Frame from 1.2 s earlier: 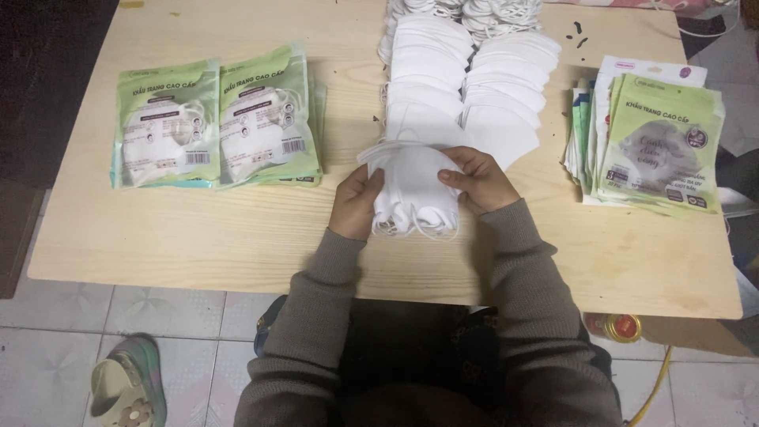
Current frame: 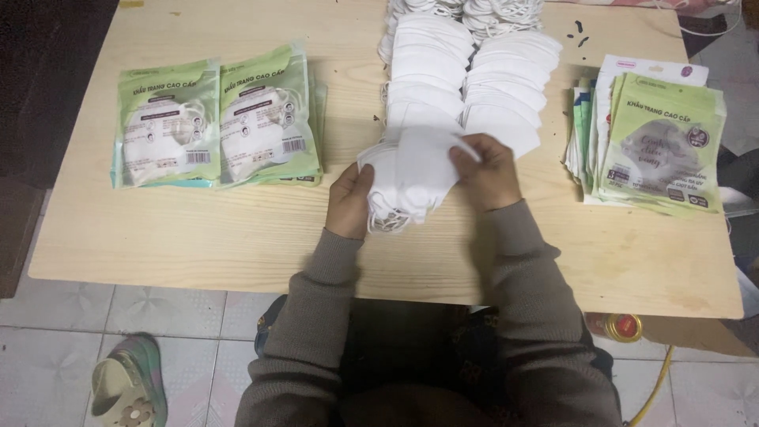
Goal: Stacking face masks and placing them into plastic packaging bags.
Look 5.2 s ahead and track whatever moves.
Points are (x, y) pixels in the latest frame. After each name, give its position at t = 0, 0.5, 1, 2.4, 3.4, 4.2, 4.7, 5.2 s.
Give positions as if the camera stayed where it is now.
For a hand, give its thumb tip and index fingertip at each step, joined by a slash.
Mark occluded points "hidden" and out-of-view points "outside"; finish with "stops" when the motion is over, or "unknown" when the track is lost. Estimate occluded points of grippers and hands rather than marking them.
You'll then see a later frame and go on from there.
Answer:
stack of white face masks: (394, 187) (406, 188) (325, 167) (397, 200) (396, 198) (405, 187) (389, 191) (405, 193)
small bunch of white face masks: hidden hidden hidden (429, 143) (458, 137) (418, 176) (440, 163) (420, 184)
left hand: (368, 164)/(376, 156) (375, 166)/(384, 158) (289, 156)/(303, 136) (373, 175)/(378, 166) (372, 174)/(377, 166) (360, 164)/(373, 160) stops
right hand: (450, 150)/(451, 143) (427, 170)/(428, 163) (418, 173)/(435, 144) (448, 148)/(459, 127) (482, 129)/(494, 122) (436, 159)/(441, 149) (459, 145)/(466, 136) (435, 164)/(437, 153)

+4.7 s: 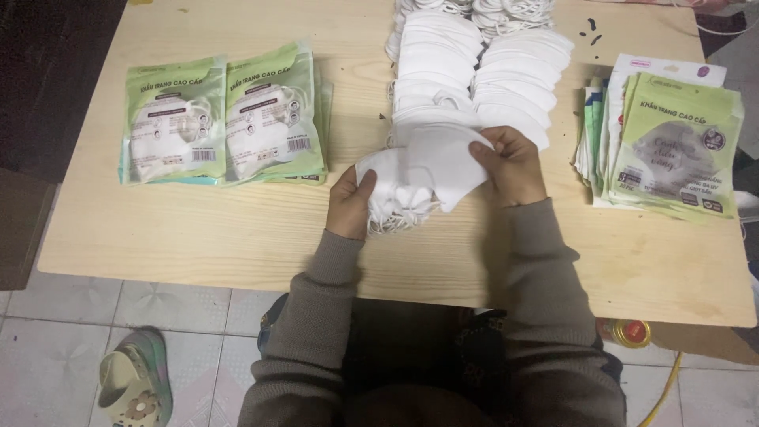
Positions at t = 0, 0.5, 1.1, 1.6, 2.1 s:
stack of white face masks: (394, 190) (410, 192) (395, 193) (408, 197) (408, 194)
small bunch of white face masks: (446, 163) (426, 183) (448, 173) hidden hidden
right hand: (465, 145)/(473, 135) (441, 163)/(443, 152) (466, 150)/(459, 134) (434, 163)/(429, 150) (465, 147)/(474, 133)

